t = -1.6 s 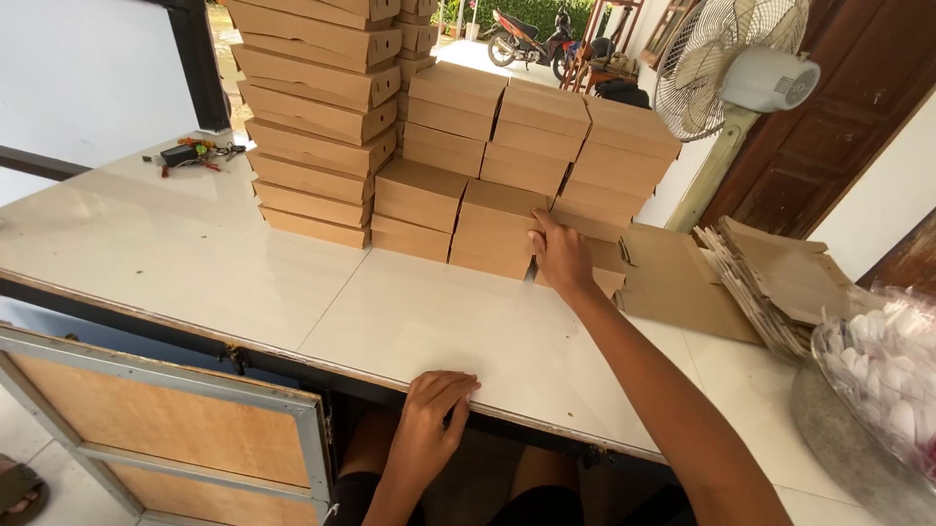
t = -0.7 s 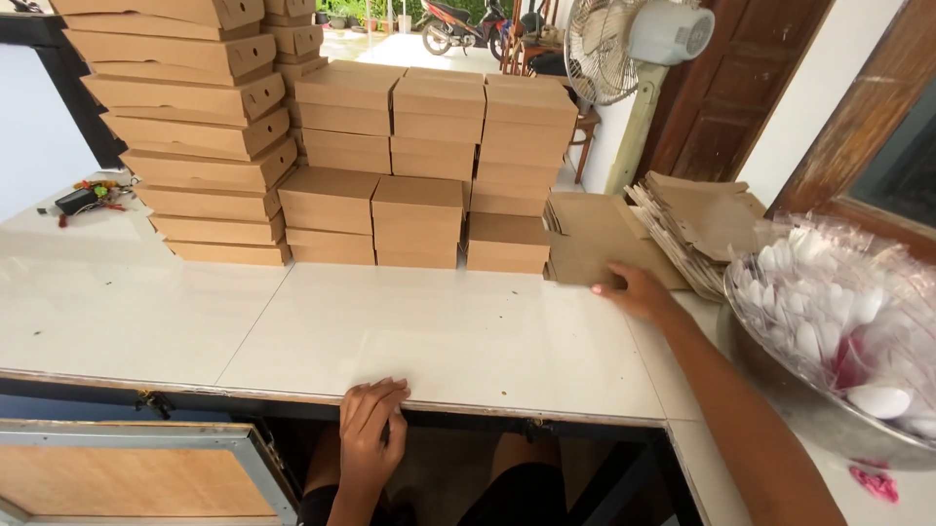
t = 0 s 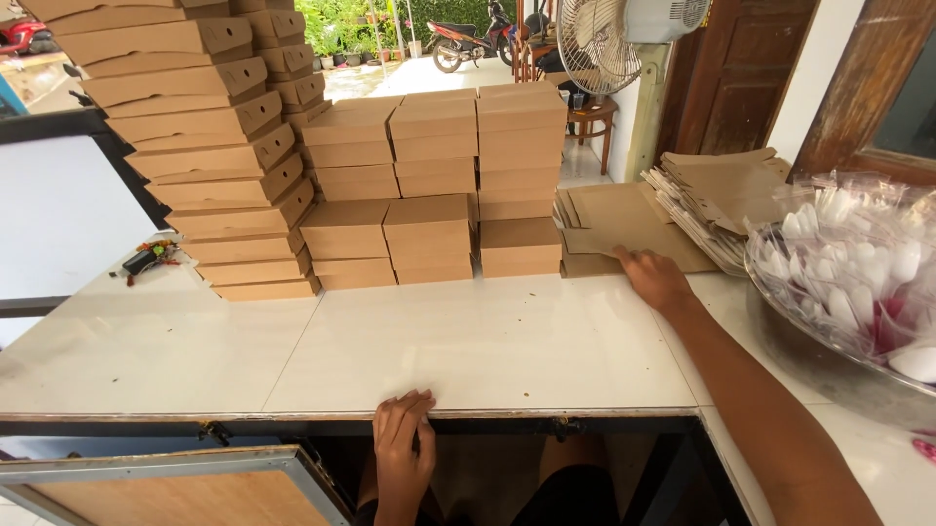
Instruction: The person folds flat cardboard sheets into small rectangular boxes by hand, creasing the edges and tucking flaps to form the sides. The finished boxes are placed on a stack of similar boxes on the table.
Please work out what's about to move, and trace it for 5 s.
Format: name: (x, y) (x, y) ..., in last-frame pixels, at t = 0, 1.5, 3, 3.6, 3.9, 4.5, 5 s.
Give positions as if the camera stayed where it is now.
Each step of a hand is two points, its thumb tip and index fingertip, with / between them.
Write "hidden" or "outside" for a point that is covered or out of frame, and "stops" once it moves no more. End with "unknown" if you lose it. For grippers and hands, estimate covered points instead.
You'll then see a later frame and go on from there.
flat brown cardboard box blank: (622, 224) (487, 364) (478, 359) (483, 365) (471, 373) (478, 380) (475, 380)
left hand: (420, 415)/(435, 404) (436, 439)/(431, 426) (482, 400)/(451, 363) (455, 387)/(445, 352) (458, 387)/(453, 354) (453, 351)/(455, 325) (400, 333)/(415, 324)
right hand: (639, 270)/(623, 255) (511, 415)/(476, 402) (521, 422)/(490, 377) (524, 417)/(508, 382) (488, 404)/(466, 363) (500, 415)/(469, 368) (487, 410)/(479, 410)

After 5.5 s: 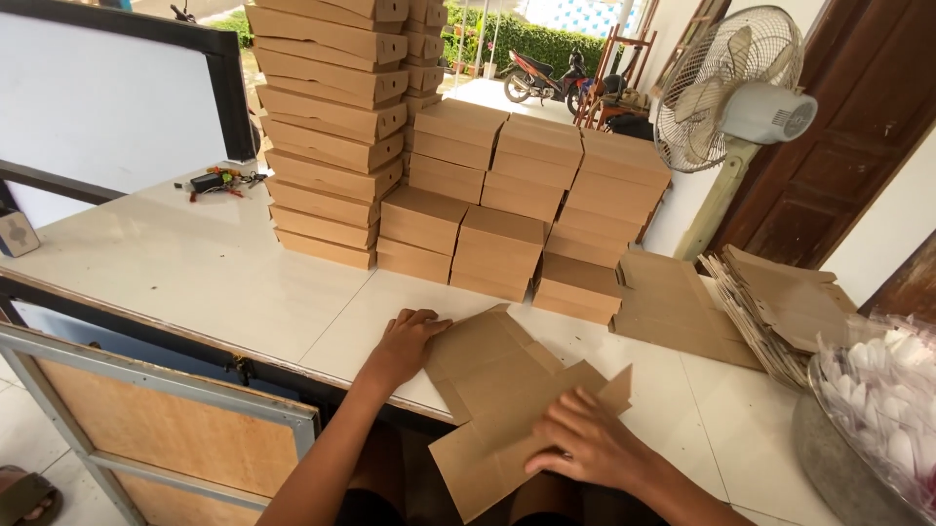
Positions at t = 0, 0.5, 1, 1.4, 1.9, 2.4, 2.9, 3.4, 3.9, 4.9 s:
flat brown cardboard box blank: (515, 402) (541, 405) (544, 429) (549, 436) (552, 435) (530, 437) (518, 447) (528, 444) (528, 440) (535, 434)
left hand: (426, 337)/(450, 322) (473, 355)/(466, 323) (455, 345)/(461, 339) (455, 343)/(453, 343) (458, 345)/(452, 341) (489, 364)/(498, 344) (501, 409)/(495, 358) (506, 402)/(491, 356) (484, 377)/(483, 355) (476, 424)/(497, 397)
right hand: (523, 471)/(539, 434) (605, 502)/(584, 452) (461, 352)/(451, 322) (484, 340)/(479, 315) (523, 357)/(519, 326) (535, 342)/(530, 346) (521, 376)/(524, 392) (513, 366)/(500, 345) (524, 369)/(524, 340) (531, 373)/(525, 335)

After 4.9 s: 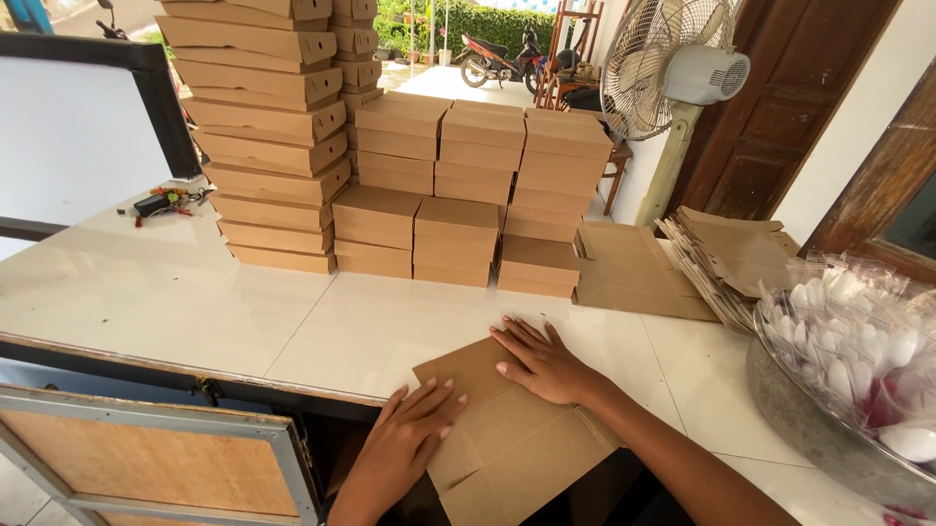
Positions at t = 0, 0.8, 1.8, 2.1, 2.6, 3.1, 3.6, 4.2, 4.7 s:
flat brown cardboard box blank: (509, 427) (487, 415) (465, 420) (498, 431) (468, 402) (475, 400) (476, 395) (475, 404) (480, 402)
left hand: (447, 426)/(467, 396) (386, 348)/(391, 340) (390, 432)/(391, 389) (402, 521)/(389, 460) (349, 381)/(370, 365) (388, 372)/(387, 376) (431, 356)/(413, 319) (457, 362)/(466, 332) (490, 346)/(486, 317)
right hand: (499, 366)/(491, 328) (498, 349)/(497, 317) (460, 439)/(450, 379) (471, 460)/(486, 387) (482, 418)/(473, 373) (494, 403)/(489, 368) (487, 409)/(488, 363) stops

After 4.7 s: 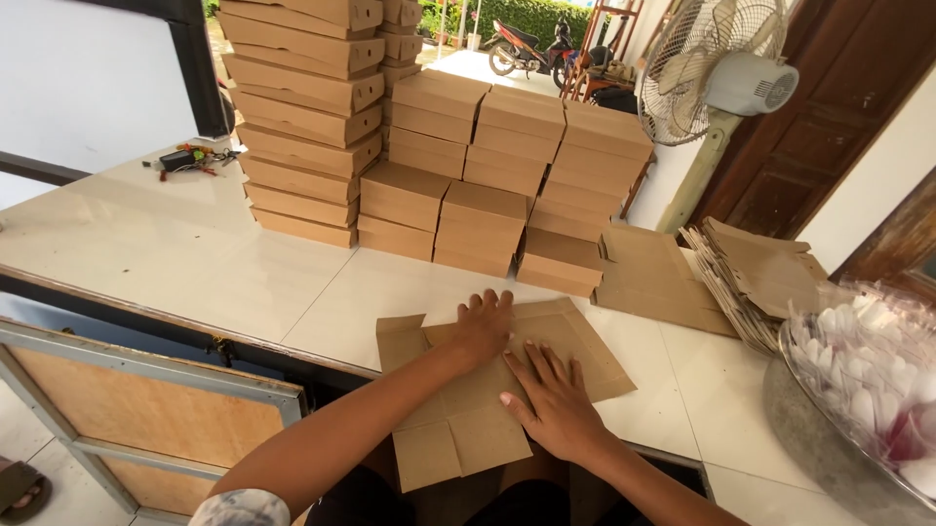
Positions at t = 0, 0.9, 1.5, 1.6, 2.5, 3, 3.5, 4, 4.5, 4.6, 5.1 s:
flat brown cardboard box blank: (494, 387) (493, 385) (493, 386) (492, 389) (483, 379) (485, 378) (485, 375) (484, 375) (482, 374) (484, 376) (466, 398)
left hand: (508, 333)/(507, 304) (557, 337)/(546, 295) (544, 315)/(549, 307) (574, 351)/(563, 333) (569, 307)/(570, 301) (554, 306)/(568, 306) (581, 317)/(566, 315) (577, 308)/(569, 303) (583, 327)/(580, 308) (592, 333)/(591, 310) (570, 340)/(562, 320)
right hand: (503, 396)/(506, 355) (505, 398)/(507, 355) (502, 404)/(506, 358) (495, 413)/(499, 364) (488, 415)/(495, 366) (490, 415)/(497, 366) (489, 414)/(498, 367) (488, 413)/(498, 366) (488, 415)/(497, 367) (488, 416)/(495, 366) (514, 442)/(487, 378)

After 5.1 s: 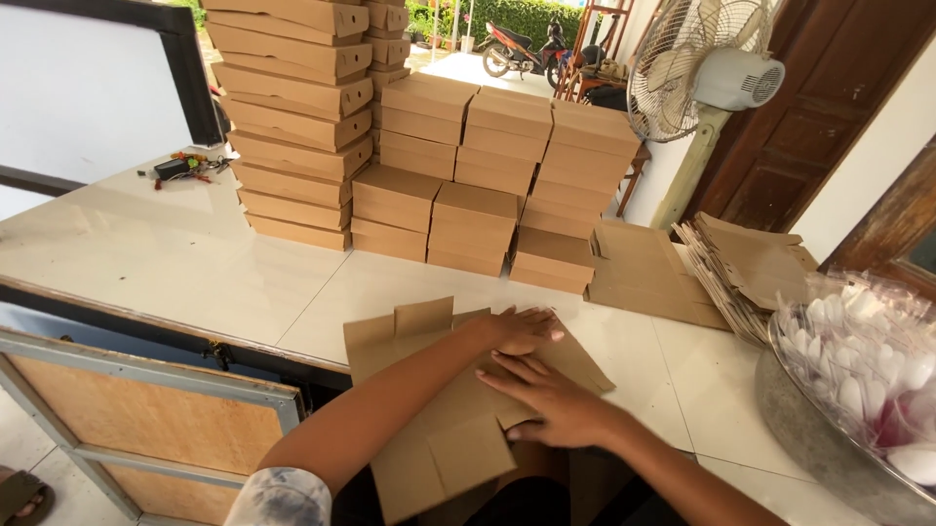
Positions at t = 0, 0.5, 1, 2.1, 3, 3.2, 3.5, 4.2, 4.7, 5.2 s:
flat brown cardboard box blank: (461, 394) (487, 412) (491, 418) (522, 363) (529, 366) (526, 367) (530, 371) (539, 372) (543, 370) (539, 392)
left hand: (562, 335)/(555, 316) (478, 345)/(462, 329) (438, 379)/(456, 333) (407, 324)/(417, 299) (435, 322)/(451, 317) (434, 325)/(441, 324) (465, 332)/(457, 319) (484, 350)/(487, 322) (526, 382)/(512, 340) (503, 397)/(505, 352)
right hand: (508, 436)/(479, 374) (549, 377)/(535, 388) (517, 400)/(521, 338) (470, 316)/(458, 314) (467, 345)/(444, 338) (485, 355)/(465, 337) (503, 340)/(498, 311) (522, 340)/(509, 337) (543, 321)/(545, 295) (531, 354)/(543, 316)

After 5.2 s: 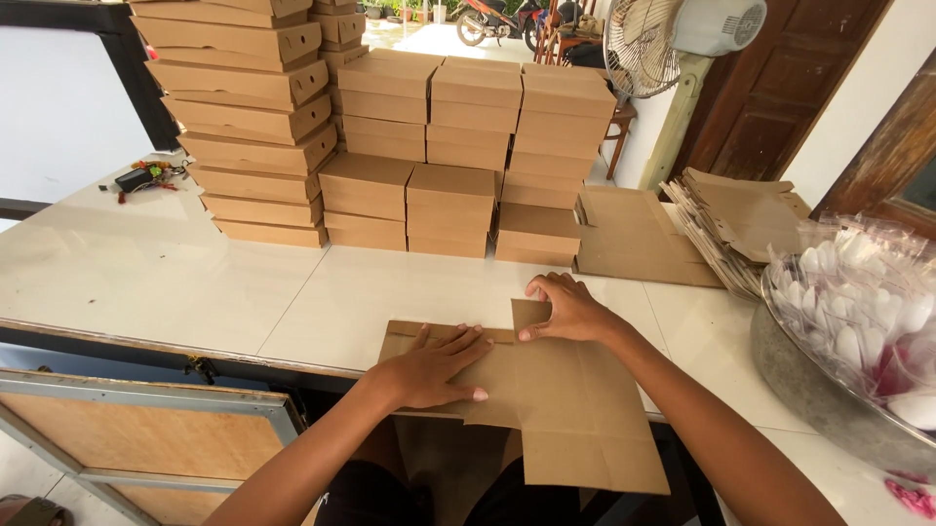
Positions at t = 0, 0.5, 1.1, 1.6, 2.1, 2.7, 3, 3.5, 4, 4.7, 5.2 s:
flat brown cardboard box blank: (529, 380) (523, 361) (489, 346) (474, 351) (464, 349) (457, 353) (457, 352) (472, 352) (475, 355) (474, 353) (483, 356)
left hand: (489, 392)/(490, 343) (482, 376)/(481, 328) (519, 351)/(502, 313) (498, 361)/(501, 320) (486, 358)/(491, 318) (481, 348)/(494, 324) (480, 344)/(493, 325) (474, 329)/(488, 299) (496, 484)/(443, 422) (456, 431)/(451, 395) (456, 436)/(450, 404)
right hand: (519, 341)/(529, 300) (532, 305)/(535, 274) (541, 318)/(532, 318) (558, 321)/(577, 311) (547, 327)/(563, 307) (551, 315)/(524, 333) (563, 426)/(544, 358) (570, 410)/(542, 366) (565, 408)/(548, 408) (534, 443)/(522, 415) (548, 429)/(526, 384)

